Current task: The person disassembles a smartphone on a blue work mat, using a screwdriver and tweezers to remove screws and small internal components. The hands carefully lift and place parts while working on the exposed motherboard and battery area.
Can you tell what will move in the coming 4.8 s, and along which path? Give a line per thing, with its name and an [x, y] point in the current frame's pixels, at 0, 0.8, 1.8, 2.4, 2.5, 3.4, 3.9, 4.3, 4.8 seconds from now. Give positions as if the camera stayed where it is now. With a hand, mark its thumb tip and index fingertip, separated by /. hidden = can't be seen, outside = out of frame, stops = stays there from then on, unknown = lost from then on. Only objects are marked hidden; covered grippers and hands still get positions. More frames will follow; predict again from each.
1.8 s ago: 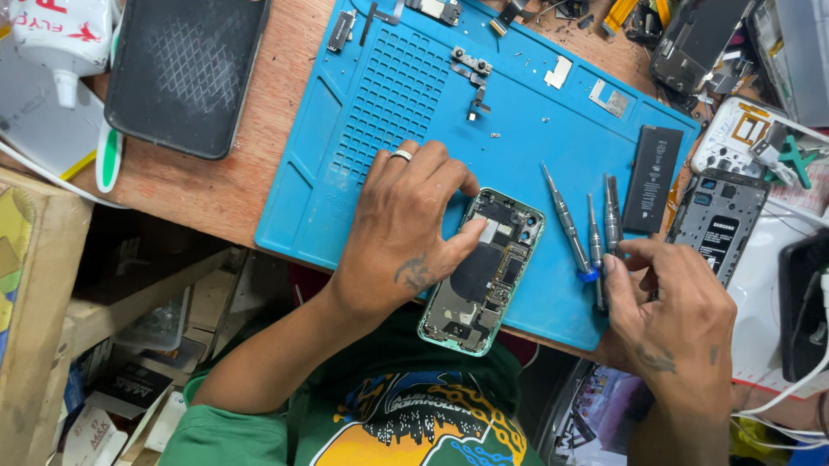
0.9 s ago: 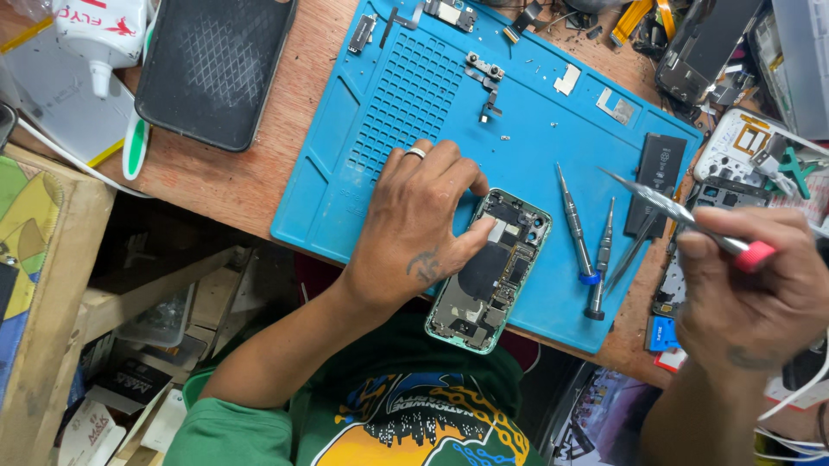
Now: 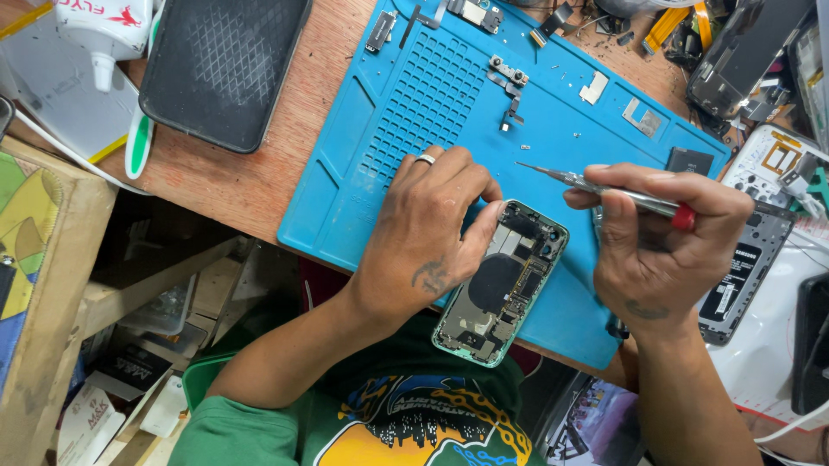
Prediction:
red-capped precision screwdriver: [611, 193] [625, 222] [626, 227] [634, 234] [622, 235] [605, 223] [604, 224] [595, 230] [585, 219]
left hand: [499, 208]/[487, 203] [513, 206]/[505, 195] [513, 211]/[502, 204] [502, 204]/[507, 182] [496, 205]/[503, 185] [501, 229]/[499, 197] stops
right hand: [608, 198]/[662, 183] [639, 224]/[686, 219] [637, 229]/[683, 222] [635, 231]/[690, 224] [621, 233]/[676, 225] [605, 218]/[655, 208] [602, 221]/[650, 210] [575, 227]/[627, 207] [552, 215]/[601, 192]

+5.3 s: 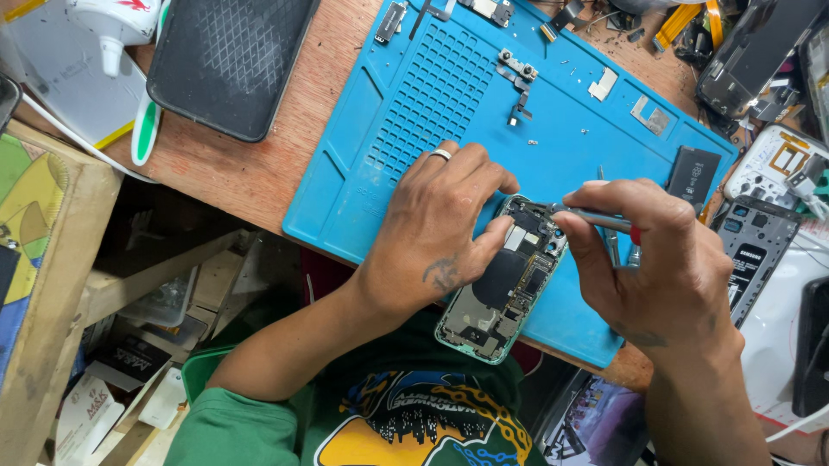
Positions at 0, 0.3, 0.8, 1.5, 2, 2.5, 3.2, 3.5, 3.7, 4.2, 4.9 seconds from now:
right hand: [556, 216]/[612, 190] [548, 214]/[604, 185] [555, 226]/[586, 193] [539, 223]/[596, 172] [560, 228]/[574, 207] [548, 220]/[587, 189] [551, 210]/[584, 185] [551, 208]/[583, 181] [547, 208]/[585, 183] [549, 210]/[585, 185] [548, 220]/[596, 201]

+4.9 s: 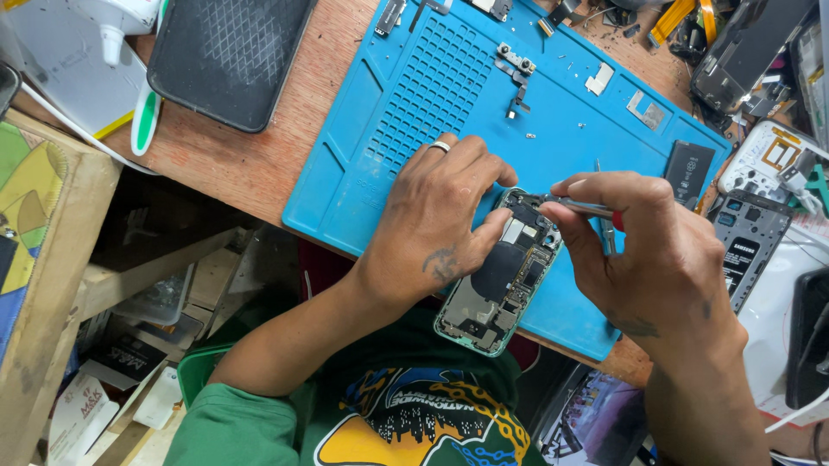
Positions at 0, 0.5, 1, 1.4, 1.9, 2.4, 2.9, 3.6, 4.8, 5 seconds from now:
red-capped precision screwdriver: [580, 207] [610, 219] [603, 218] [588, 213] [579, 211] [652, 210] [684, 233] hidden [635, 278] [635, 278]
metal tweezers: hidden hidden hidden hidden hidden [651, 288] [651, 288] hidden [699, 252] [762, 253]
left hand: [505, 217]/[506, 185] [504, 208]/[509, 183] [504, 205]/[506, 186] [506, 207]/[505, 188] [505, 208]/[506, 189] [497, 178]/[498, 165] [505, 177]/[502, 167] [497, 169]/[496, 163] [497, 175]/[499, 168] [501, 186]/[502, 178]
right hand: [545, 207]/[591, 186] [579, 216]/[642, 195] [573, 217]/[631, 196] [560, 217]/[596, 184] [551, 215]/[591, 191] [642, 217]/[682, 217] [673, 240]/[695, 258] [610, 214]/[619, 205] [671, 268]/[707, 259] [717, 264]/[770, 246]

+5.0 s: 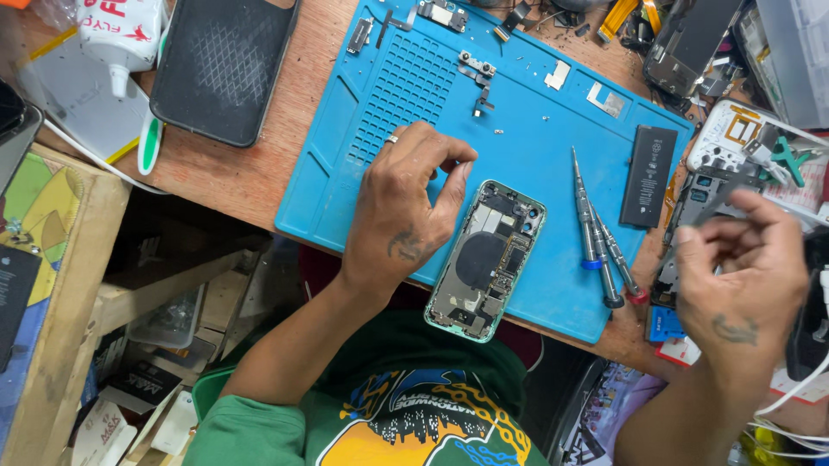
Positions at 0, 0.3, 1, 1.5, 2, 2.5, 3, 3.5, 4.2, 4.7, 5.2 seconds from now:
metal tweezers: [725, 214] [729, 199] [581, 142] [578, 136] [578, 136] [596, 148] [609, 127] [587, 121] [569, 130] [568, 124] [564, 131]
tiny metal bracket: [499, 131] [499, 131] [499, 131] [498, 128] [496, 125] [481, 122] stops
left hand: [470, 169]/[469, 162] [470, 167]/[471, 160] [465, 160]/[466, 150] [466, 160]/[467, 149] [464, 159]/[465, 150] [462, 156]/[463, 147] stops
right hand: [688, 231]/[734, 208] [692, 189]/[716, 184] [555, 147]/[580, 138] [550, 144]/[574, 134] [552, 141]/[574, 134] [566, 155]/[592, 140] [573, 133]/[593, 116] [557, 129]/[575, 111] [537, 140]/[550, 129] [534, 133]/[550, 121] [531, 135]/[548, 121]

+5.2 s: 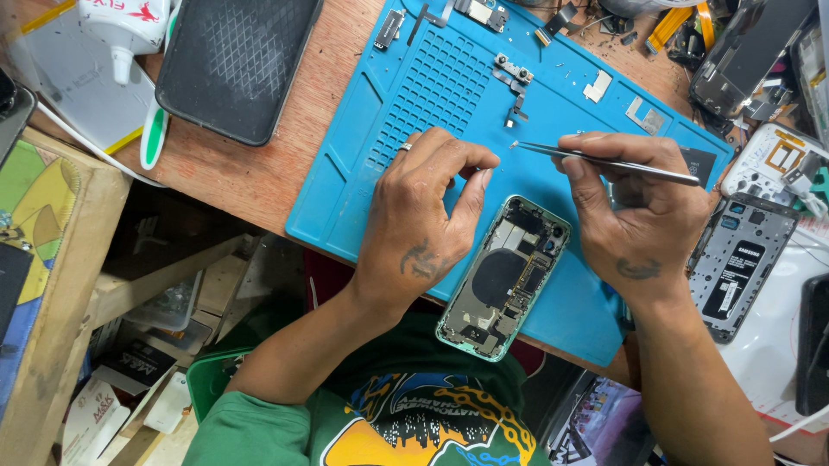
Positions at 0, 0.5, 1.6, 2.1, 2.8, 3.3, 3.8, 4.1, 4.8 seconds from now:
metal tweezers: [609, 163] [612, 166] [612, 182] [601, 258] [656, 252] [646, 257] [642, 250] [642, 245] [628, 238]
tiny metal bracket: [513, 146] [504, 161] hidden [511, 188] [520, 211] hidden hidden hidden hidden
left hand: [488, 173]/[489, 165] [487, 175]/[488, 166] [486, 176]/[486, 166] [510, 199]/[504, 185] [512, 208]/[510, 203] [514, 211]/[496, 214] [514, 220]/[492, 225] [512, 218]/[494, 221] [513, 214]/[488, 227]
right hand: [568, 159]/[589, 146] [572, 172]/[592, 154] [572, 182]/[594, 170] [569, 225]/[587, 229] [613, 241]/[643, 231] [601, 246]/[629, 233] [601, 244]/[624, 228] [599, 240]/[623, 224] [596, 236]/[620, 223]

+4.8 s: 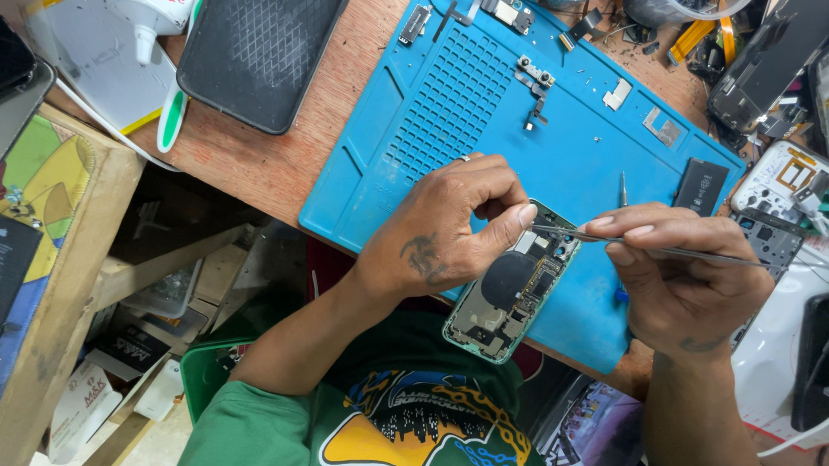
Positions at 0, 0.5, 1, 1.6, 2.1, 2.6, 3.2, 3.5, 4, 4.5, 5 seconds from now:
metal tweezers: [648, 246] [639, 228] [620, 223] [616, 219] [615, 220] [613, 227] [614, 236] [612, 237] [612, 239] [613, 240] [612, 247]
tiny metal bracket: hidden [540, 225] [523, 218] [520, 212] hidden hidden hidden hidden hidden hidden hidden
left hand: [533, 216]/[506, 228] [525, 185]/[520, 196] stops
right hand: [615, 242]/[641, 230] [621, 230]/[630, 222] [600, 223]/[610, 211] [596, 217]/[605, 208] [596, 222]/[606, 210] [593, 227]/[603, 220] [592, 232]/[603, 230] [590, 232]/[604, 226] [589, 235]/[601, 233] [592, 238]/[608, 235] [589, 243]/[606, 241]

